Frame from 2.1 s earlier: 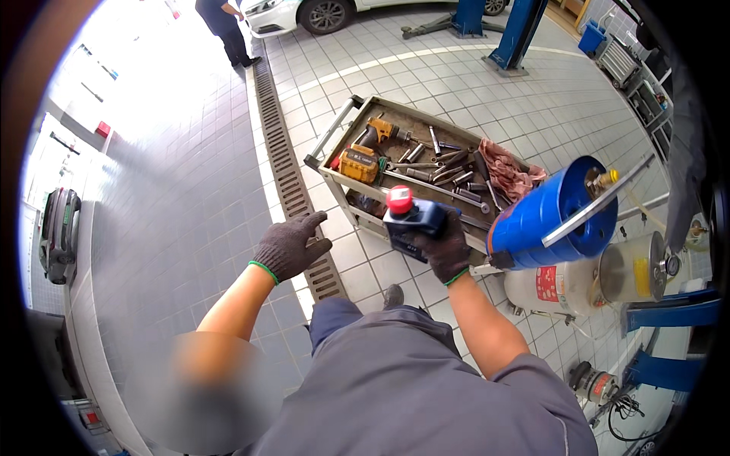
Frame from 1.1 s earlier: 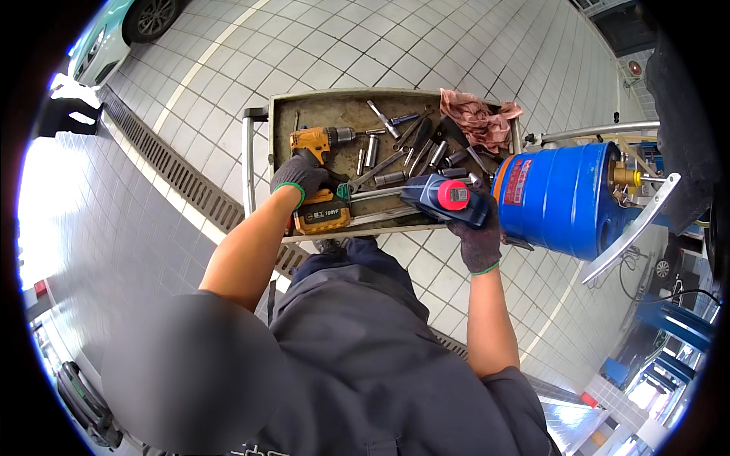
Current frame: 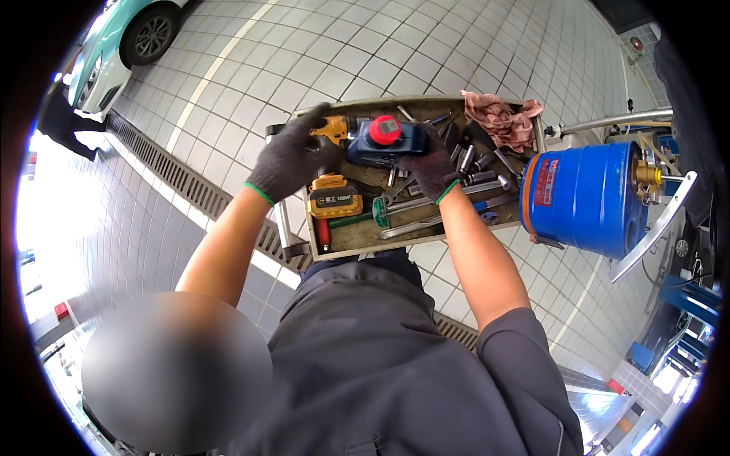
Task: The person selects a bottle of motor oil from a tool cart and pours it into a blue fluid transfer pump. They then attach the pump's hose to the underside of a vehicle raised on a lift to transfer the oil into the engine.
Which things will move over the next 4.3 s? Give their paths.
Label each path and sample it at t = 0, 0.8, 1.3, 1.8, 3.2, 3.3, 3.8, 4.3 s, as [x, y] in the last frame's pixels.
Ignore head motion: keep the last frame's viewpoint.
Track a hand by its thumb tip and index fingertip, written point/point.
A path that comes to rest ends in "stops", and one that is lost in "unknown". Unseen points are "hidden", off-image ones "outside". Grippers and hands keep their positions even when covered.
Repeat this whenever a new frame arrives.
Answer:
dark blue oil bottle: [386, 144] [402, 145] [394, 144] [398, 143] [379, 134] [383, 136] [375, 135] [381, 132]
left hand: [334, 150]/[326, 111] [399, 138]/[382, 135] [387, 144]/[371, 130] [390, 140]/[380, 130] [379, 114]/[342, 130] [386, 122]/[356, 129] [362, 121]/[349, 121] [378, 134]/[364, 121]
right hand: [394, 162]/[399, 129] [386, 158]/[398, 138] [380, 161]/[394, 137] [384, 158]/[396, 134] [382, 150]/[375, 106] [387, 152]/[379, 113] [373, 149]/[380, 123] [375, 145]/[381, 123]

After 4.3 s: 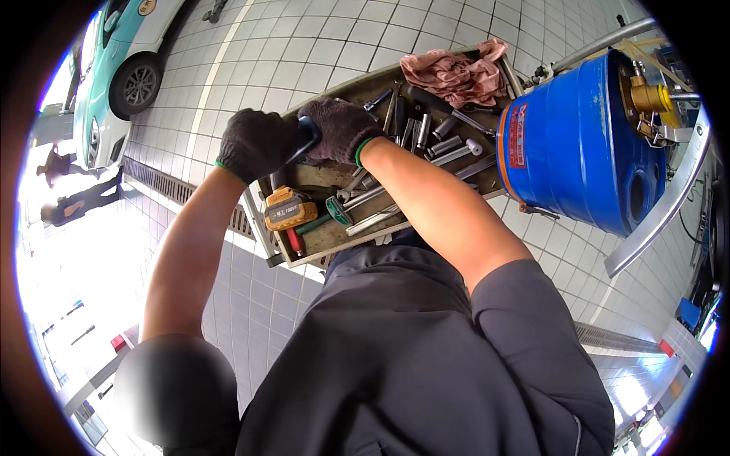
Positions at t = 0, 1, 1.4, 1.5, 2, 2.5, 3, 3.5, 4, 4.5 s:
dark blue oil bottle: [303, 137] [306, 132] [310, 125] [312, 128] [317, 125] [299, 130] [322, 138] [322, 138] [322, 138] [329, 130]
red bottle cap: hidden hidden hidden hidden hidden hidden [350, 196] [376, 209] [382, 201] [382, 201]
blue-handled forked pry tool: [440, 187] [440, 187] [440, 187] [440, 187] [440, 187] [440, 187] [440, 187] [434, 193] [418, 143] [346, 124]
left hand: [299, 141]/[285, 132] [308, 141]/[291, 131] [288, 115]/[280, 122] [295, 116]/[284, 126] [293, 108]/[281, 122] [284, 173]/[277, 155] [357, 205]/[355, 188] [374, 223]/[382, 199] [360, 208]/[368, 184] [322, 153]/[295, 122]
right hand: [302, 151]/[306, 126] [309, 155]/[309, 123] [304, 145]/[314, 114] [309, 150]/[315, 116] [313, 144]/[321, 111] [304, 151]/[312, 112] [348, 139]/[341, 101] [451, 185]/[445, 174] [432, 168]/[426, 138] [345, 173]/[338, 129]

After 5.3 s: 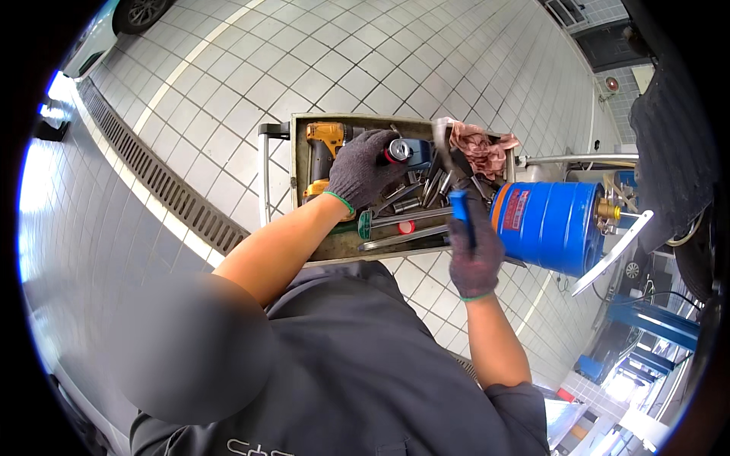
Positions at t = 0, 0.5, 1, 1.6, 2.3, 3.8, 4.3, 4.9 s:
dark blue oil bottle: [409, 155] [406, 157] [403, 158] [400, 156] [396, 160] [391, 167] [486, 262] [567, 314]
blue-handled forked pry tool: [456, 192] [458, 197] [455, 194] [427, 202] [456, 205] [466, 201] stops
left hand: [403, 172]/[395, 140] [402, 171]/[393, 140] [401, 172]/[393, 139] [397, 171]/[391, 139] [395, 153]/[378, 140] [392, 169]/[390, 160] [454, 226]/[476, 203] [471, 292]/[473, 276]
right hand: [443, 224]/[451, 201] [453, 225]/[461, 203] [451, 218]/[455, 196] [438, 221]/[437, 206] [456, 222]/[464, 204] [382, 184]/[402, 156] [485, 284]/[518, 259] [572, 322]/[589, 308]

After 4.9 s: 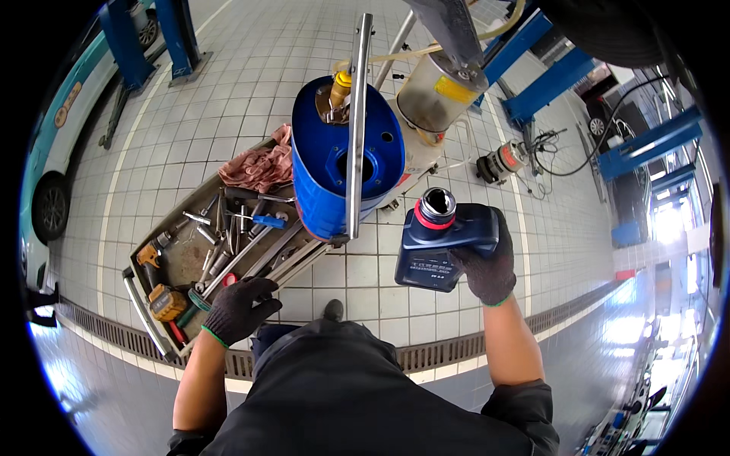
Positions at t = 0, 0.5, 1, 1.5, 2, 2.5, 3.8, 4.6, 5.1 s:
dark blue oil bottle: [445, 245] [442, 204] [454, 200] [444, 192] [447, 190] [451, 190] [455, 188] [459, 177] [459, 168]
left hand: [276, 304]/[272, 288] [265, 303]/[258, 293] [260, 286]/[256, 278] [265, 276]/[261, 271] [264, 286]/[264, 290] [262, 284]/[265, 288] [262, 282]/[264, 286] stops
right hand: [441, 254]/[466, 213] [447, 203]/[447, 166] [459, 198]/[451, 163] [448, 184]/[437, 159] [449, 179]/[437, 157] [452, 179]/[441, 156] [449, 171]/[438, 159] [444, 165]/[437, 150] [441, 159]/[434, 142]

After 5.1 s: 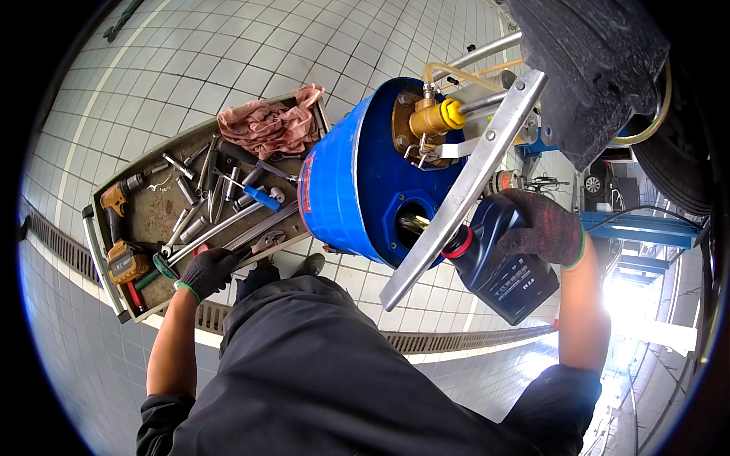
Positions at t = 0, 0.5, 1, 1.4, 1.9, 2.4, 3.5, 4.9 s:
dark blue oil bottle: [504, 259] [506, 254] [508, 254] [512, 259] [512, 258] [504, 262] [517, 260] [533, 251]
right hand: [497, 251]/[486, 208] [494, 245]/[487, 200] [488, 242]/[487, 199] [482, 243]/[489, 194] [478, 237]/[489, 188] [495, 246]/[493, 203] [497, 244]/[492, 200] [503, 225]/[494, 189]

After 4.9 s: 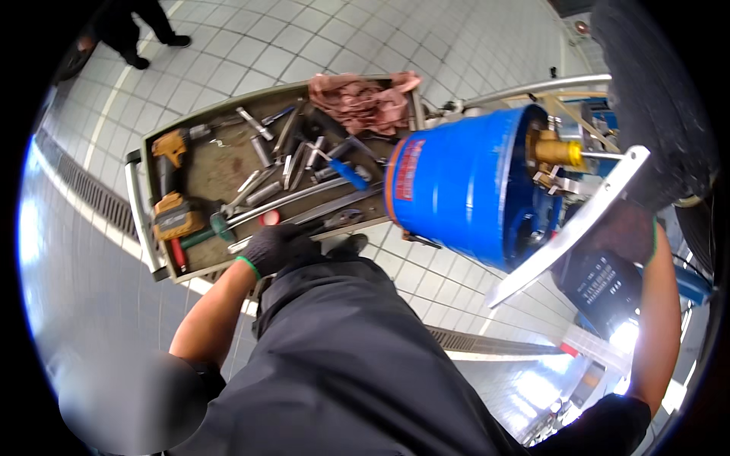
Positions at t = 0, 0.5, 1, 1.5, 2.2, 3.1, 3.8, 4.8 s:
dark blue oil bottle: [598, 276] [579, 279] [567, 289] [588, 290] [558, 286] [408, 354] [348, 361] [382, 408]
red bottle cap: [269, 217] [269, 217] [272, 222] [275, 227] [345, 221] [369, 336] [300, 346] [356, 401]
left hand: [304, 244]/[301, 241] [258, 232]/[260, 216] [268, 225]/[285, 220] [272, 232]/[284, 215] [345, 242]/[340, 210] [374, 350]/[359, 324] [291, 357]/[317, 340] [350, 408]/[369, 397]
right hand: [582, 250]/[576, 217] [584, 257]/[578, 226] [569, 263]/[562, 235] [568, 246]/[575, 221] [586, 280]/[585, 241] [388, 366]/[428, 340] [324, 370]/[370, 348] [366, 416]/[395, 401]

